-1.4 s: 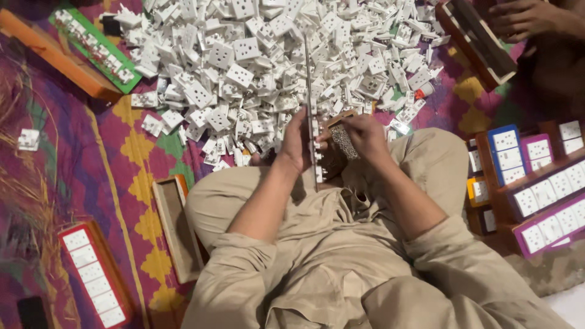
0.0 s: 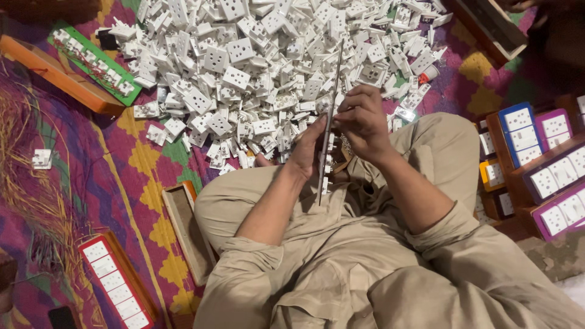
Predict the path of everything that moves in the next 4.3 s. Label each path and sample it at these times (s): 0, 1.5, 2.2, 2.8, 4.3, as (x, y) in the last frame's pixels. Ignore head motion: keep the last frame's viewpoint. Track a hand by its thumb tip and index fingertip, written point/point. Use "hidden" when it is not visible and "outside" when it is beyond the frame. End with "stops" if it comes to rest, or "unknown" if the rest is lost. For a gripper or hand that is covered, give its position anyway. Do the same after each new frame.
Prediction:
purple switchboard faceplate: (331, 121) (329, 133) (329, 135) (332, 136) (329, 141)
left hand: (321, 116)/(337, 119) (321, 125)/(335, 132) (321, 130)/(336, 132) (328, 133)/(338, 126) (320, 130)/(339, 127)
right hand: (333, 122)/(339, 120) (337, 134)/(341, 128) (334, 134)/(338, 129) (340, 125)/(343, 122) (348, 138)/(354, 134)

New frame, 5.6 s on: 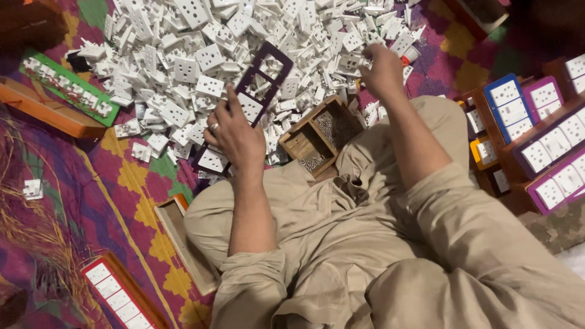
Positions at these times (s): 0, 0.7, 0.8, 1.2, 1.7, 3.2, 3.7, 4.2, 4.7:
purple switchboard faceplate: (244, 110) (183, 108) (179, 109) (162, 117) (170, 119) (226, 101) (282, 118) (284, 119) (274, 122)
white switch module: hidden hidden hidden hidden hidden (291, 106) (311, 105) (308, 107) (303, 116)
left hand: (260, 126)/(227, 88) (212, 119)/(148, 105) (210, 119)/(144, 110) (196, 115)/(132, 123) (199, 116)/(135, 123) (241, 122)/(206, 81) (292, 139)/(274, 93) (291, 140)/(281, 98) (285, 147)/(280, 99)
right hand: (358, 65)/(359, 53) (354, 60)/(356, 44) (332, 47)/(332, 29) (209, 82)/(208, 46) (271, 65)/(266, 47) (297, 104)/(289, 100) (321, 111)/(319, 105) (317, 112)/(318, 110) (319, 136)/(303, 88)

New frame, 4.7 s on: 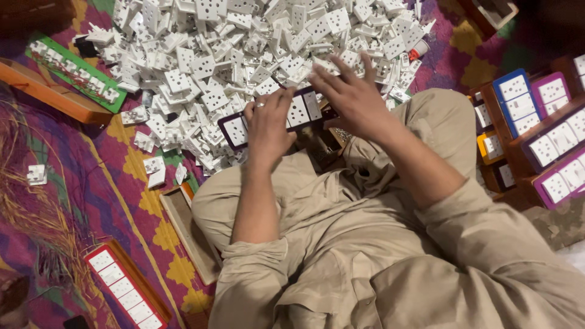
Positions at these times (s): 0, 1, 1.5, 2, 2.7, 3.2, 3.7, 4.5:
purple switchboard faceplate: (283, 111) (218, 95) (220, 98) (228, 101) (242, 101) (241, 105) (241, 100) (257, 103)
white switch module: (313, 106) (251, 101) (255, 101) (263, 102) (272, 102) (273, 108) (271, 108) (285, 117)
white switch module: hidden hidden (303, 89) (285, 102) (283, 103) (284, 109) (283, 112) (297, 121)
left hand: (294, 137)/(291, 88) (180, 103)/(204, 67) (182, 114)/(201, 75) (192, 118)/(212, 78) (204, 117)/(224, 80) (202, 120)/(223, 81) (202, 116)/(222, 76) (218, 113)/(247, 78)
right hand: (328, 127)/(315, 77) (311, 90)/(312, 90) (301, 105)/(305, 77) (288, 101)/(289, 85) (285, 118)/(286, 87) (287, 127)/(288, 96) (342, 122)/(343, 117) (348, 128)/(341, 124)

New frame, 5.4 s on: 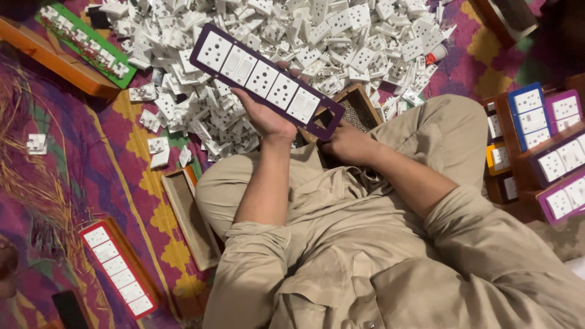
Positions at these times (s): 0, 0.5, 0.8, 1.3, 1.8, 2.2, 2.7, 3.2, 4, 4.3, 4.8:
purple switchboard faceplate: (271, 85) (284, 87) (287, 88) (288, 90) (285, 94) (281, 94) (282, 98) stops
white switch module: (298, 103) (310, 107) (311, 105) (310, 104) (310, 108) (306, 111) (307, 113) (306, 112) (309, 115) stops
white switch module: (308, 110) (320, 114) hidden hidden hidden hidden hidden hidden hidden (314, 126) (317, 127)
left hand: (230, 89)/(266, 60) (245, 90)/(284, 64) (247, 92)/(288, 65) (247, 94)/(291, 68) (243, 98)/(282, 70) (240, 101)/(273, 71) (242, 102)/(281, 75) (240, 102)/(277, 73) (249, 98)/(294, 76) (243, 98)/(286, 73) (243, 96)/(293, 75)
right hand: (331, 152)/(327, 150) (340, 111)/(337, 108) (316, 122)/(314, 118) (313, 119)/(311, 115) (310, 129)/(304, 119) (306, 132)/(303, 119) (307, 143)/(301, 123) (309, 149)/(307, 123) (308, 132)/(309, 126) (320, 115)/(321, 110) (328, 113)/(326, 107)

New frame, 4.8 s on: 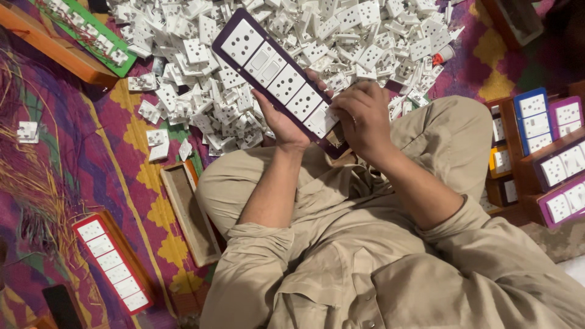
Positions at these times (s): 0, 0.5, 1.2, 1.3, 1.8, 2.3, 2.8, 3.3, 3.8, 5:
purple switchboard faceplate: (294, 92) (297, 94) (291, 91) (291, 92) (289, 92) (275, 84) (266, 81) (276, 81) (281, 81) (276, 87)
white switch module: (316, 116) (319, 116) (313, 114) (315, 115) (313, 115) (301, 105) (294, 101) (302, 100) (305, 96) (303, 103)
white switch module: (324, 124) (327, 125) (322, 122) (323, 123) (323, 123) (311, 112) (304, 107) (312, 108) hidden hidden
left hand: (250, 89)/(302, 70) (254, 90)/(303, 69) (247, 90)/(300, 68) (248, 90)/(298, 67) (245, 91)/(293, 66) (233, 87)/(271, 58) (223, 85)/(263, 56) (232, 87)/(272, 55) (236, 87)/(281, 56) (232, 93)/(270, 61)
right hand: (336, 110)/(335, 104) (333, 110)/(333, 104) (334, 123)/(332, 99) (332, 127)/(332, 100) (338, 130)/(332, 103) (325, 138)/(311, 129) (332, 125)/(330, 117) (321, 113)/(320, 108) (307, 119)/(303, 110) (308, 129)/(297, 114)

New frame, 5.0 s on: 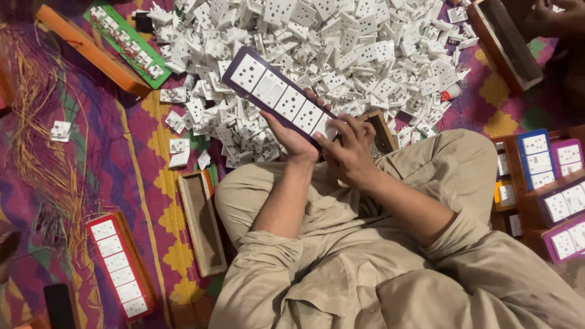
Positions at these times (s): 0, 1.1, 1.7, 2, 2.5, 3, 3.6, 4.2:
purple switchboard faceplate: (299, 110) (299, 112) (289, 102) (295, 106) (295, 123) (295, 128) (301, 126) (304, 130)
white switch module: (322, 126) (320, 128) (313, 121) (317, 126) (318, 143) (315, 146) (320, 148) hidden
white switch module: hidden hidden (322, 128) (325, 134) (326, 150) (323, 152) (329, 158) hidden
left hand: (258, 111)/(295, 86) (257, 114)/(295, 87) (251, 102)/(286, 80) (258, 102)/(298, 83) (255, 117)/(300, 99) (253, 120)/(295, 101) (260, 120)/(304, 99) (265, 128)/(302, 102)
right hand: (324, 150)/(316, 135) (321, 153)/(313, 136) (350, 167)/(346, 159) (343, 159)/(341, 160) (331, 153)/(330, 158) (332, 157)/(332, 151) (338, 143)/(324, 133) (322, 171)/(338, 128)

